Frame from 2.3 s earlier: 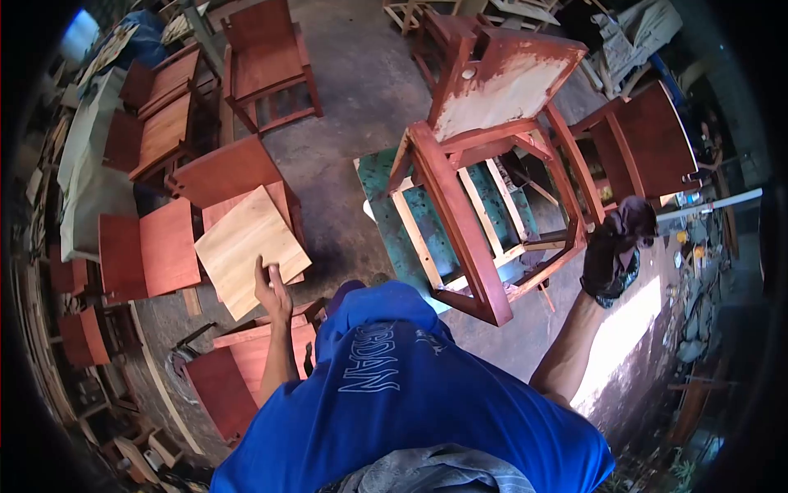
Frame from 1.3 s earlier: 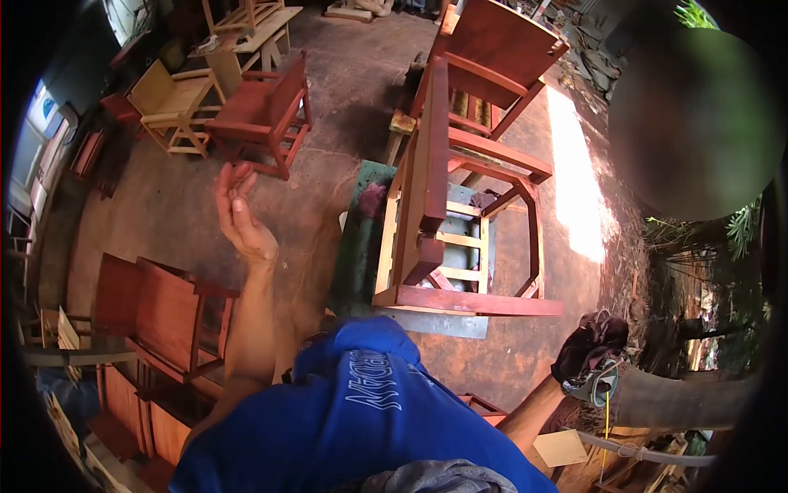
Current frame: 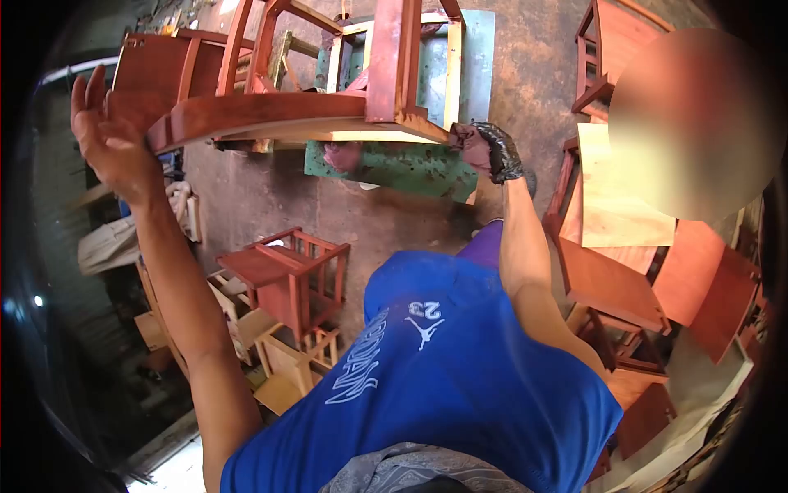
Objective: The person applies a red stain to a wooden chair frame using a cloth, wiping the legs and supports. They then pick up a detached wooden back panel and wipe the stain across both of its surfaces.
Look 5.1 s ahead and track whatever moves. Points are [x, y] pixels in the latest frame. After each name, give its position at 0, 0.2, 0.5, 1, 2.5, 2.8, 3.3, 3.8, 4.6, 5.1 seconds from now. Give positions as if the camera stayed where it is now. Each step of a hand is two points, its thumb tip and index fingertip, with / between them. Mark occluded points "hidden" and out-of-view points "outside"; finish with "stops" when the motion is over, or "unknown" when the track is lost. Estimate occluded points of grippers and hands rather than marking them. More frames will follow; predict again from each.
partly red-stained wooden chair frame: [326, 74] [328, 72] [327, 72] [327, 70] [316, 68] [317, 69] [323, 76] [316, 90] [314, 94] [328, 88]
stain-soaked wiping cloth: [470, 147] [454, 149] [421, 149] [429, 154] [403, 145] [414, 147] [451, 160] [462, 157] [448, 155] [460, 119]
left hand: [78, 119]/[87, 76] [86, 109]/[97, 61] [88, 106]/[99, 59] [87, 103]/[102, 56] [99, 95]/[110, 52] [97, 96]/[111, 49] [101, 86]/[121, 43] [102, 82]/[122, 43] [108, 77]/[126, 42] [130, 75]/[130, 47]
right hand: [477, 135]/[468, 130] [454, 131]/[448, 127] [425, 121]/[426, 114] [428, 135]/[428, 131] [404, 126]/[408, 112] [412, 128]/[413, 120] [450, 146]/[452, 144] [465, 145]/[470, 152] [447, 145]/[449, 138] [462, 104]/[462, 104]

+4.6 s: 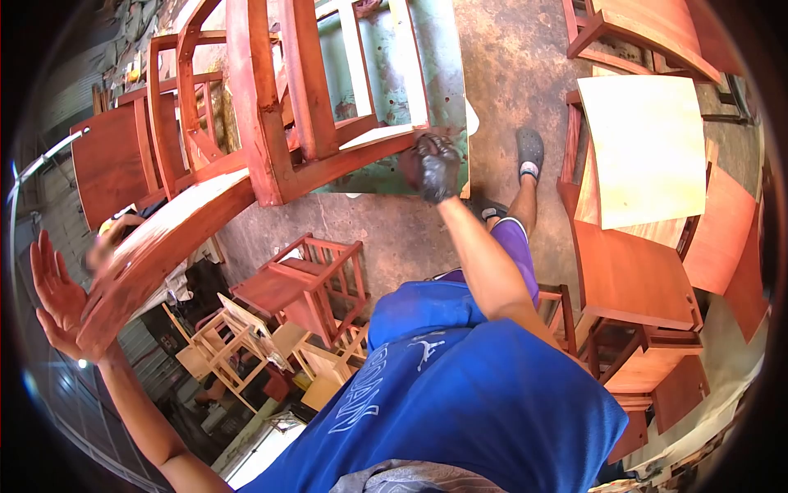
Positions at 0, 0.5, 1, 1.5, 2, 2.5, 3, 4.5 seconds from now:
partly red-stained wooden chair frame: [240, 142] [253, 110] [256, 93] [256, 100] [256, 107] [250, 89] hidden [240, 94]
stain-soaked wiping cloth: [416, 163] [427, 107] outside [399, 24] outside [397, 6] outside [416, 107]
left hand: [35, 308]/[31, 242] [44, 297]/[36, 243] [50, 277]/[50, 240] unknown
right hand: [412, 151]/[413, 141] [426, 87]/[427, 86] outside [392, 23]/[397, 27] outside outside outside [405, 93]/[421, 92]

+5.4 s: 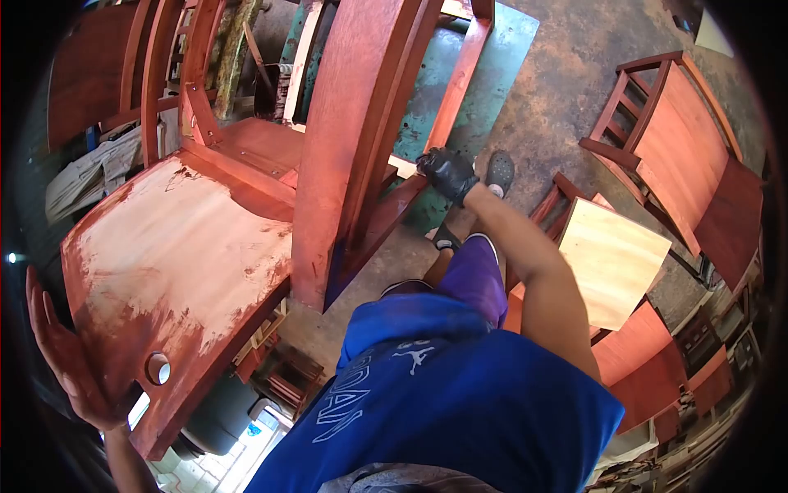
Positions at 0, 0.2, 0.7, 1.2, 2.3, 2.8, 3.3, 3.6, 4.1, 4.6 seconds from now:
stain-soaked wiping cloth: [430, 164] [464, 84] [480, 42] [410, 155] [411, 155] [422, 155] [421, 158] [428, 160] [403, 154] [408, 169]
left hand: [68, 371]/[26, 282] [119, 386]/[60, 371] [105, 369]/[49, 340] [93, 369]/[54, 338] [85, 357]/[77, 335] [96, 380]/[98, 365] [125, 412]/[133, 405] [113, 407]/[126, 397] [123, 419]/[132, 415] [119, 415]/[131, 411]
right hand: [429, 169]/[423, 165] [457, 92]/[453, 85] [470, 40]/[477, 40] [418, 168]/[417, 166] [419, 169]/[417, 166] [416, 162]/[421, 157] [414, 167]/[421, 169] [429, 175]/[434, 172] [403, 166]/[405, 162] [400, 173]/[401, 170]

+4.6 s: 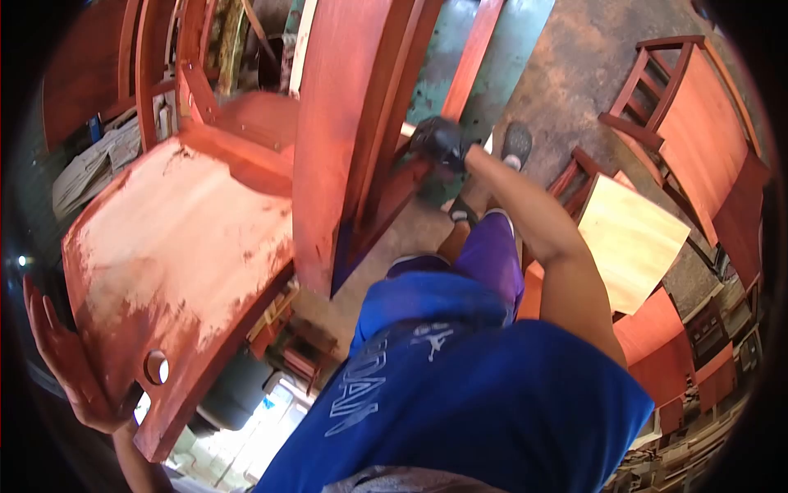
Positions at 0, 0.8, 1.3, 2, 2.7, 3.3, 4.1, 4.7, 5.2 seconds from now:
partly red-stained wooden chair frame: [265, 129] [268, 143] [266, 147] [260, 162] [254, 180] [214, 294] [231, 276] [208, 285] [231, 253]
stain-soaked wiping cloth: [422, 138] [440, 137] [452, 129] [442, 129] [382, 242] [338, 7] [328, 288] [330, 298] [402, 260]
left hand: [127, 410]/[139, 404] [66, 369]/[32, 289] [70, 373]/[30, 287] unknown
right hand: [414, 143]/[415, 139] [426, 138]/[439, 130] [457, 124]/[452, 102] [440, 137]/[441, 131] [375, 246]/[399, 241] [326, 16]/[328, 14] [319, 284]/[333, 269] [325, 299]/[349, 293] [398, 265]/[399, 243]

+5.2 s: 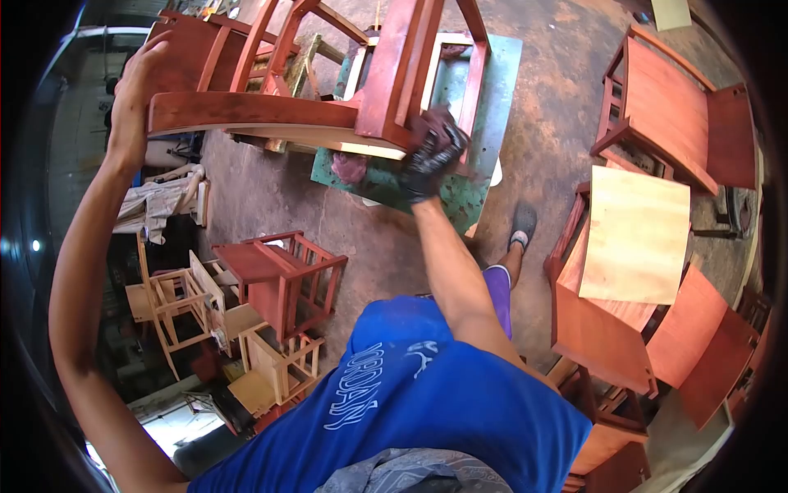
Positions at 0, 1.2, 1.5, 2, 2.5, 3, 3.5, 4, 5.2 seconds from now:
partly red-stained wooden chair frame: [326, 80] [332, 92] [335, 92] [338, 91] [345, 80] [338, 85] stops
stain-soaked wiping cloth: [433, 127] [445, 171] [466, 163] [470, 62] [470, 41] [509, 52] [588, 16] outside outside
left hand: [152, 53]/[168, 31] [149, 115]/[162, 42] [150, 93]/[166, 42] [151, 59]/[165, 41] [170, 35]/[175, 40] [165, 28]/[172, 40] [152, 15]/[158, 45] outside unknown
right hand: [431, 122]/[430, 117] [456, 170]/[459, 172] [469, 154]/[475, 156] [471, 71]/[464, 62] [468, 47]/[463, 42] [502, 57]/[497, 47] [579, 11]/[571, 11] outside outside

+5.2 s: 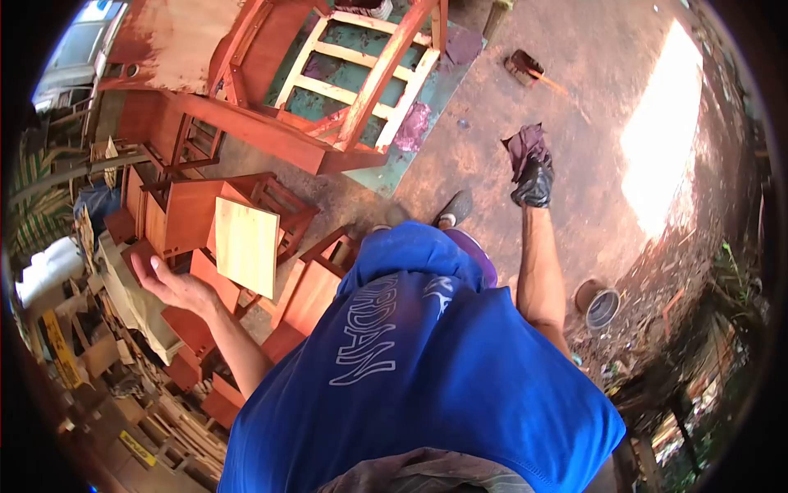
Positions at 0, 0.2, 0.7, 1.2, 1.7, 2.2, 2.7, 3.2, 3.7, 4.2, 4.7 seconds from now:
stain-soaked wiping cloth: [527, 149] [527, 148] [535, 10] outside [352, 3] outside outside outside outside outside outside
left hand: [150, 260]/[136, 254] [172, 293]/[160, 291] [213, 321]/[211, 322] [440, 332]/[425, 359] [519, 295]/[507, 323] [517, 273]/[501, 296] [461, 269]/[441, 283] [273, 146]/[235, 174] [290, 119]/[240, 143] [285, 112]/[239, 143] [286, 109]/[239, 139]
right hand: [518, 154]/[527, 137] [519, 144]/[524, 133] [528, 15]/[524, 1] outside [361, 4]/[355, 5] outside outside outside outside outside outside

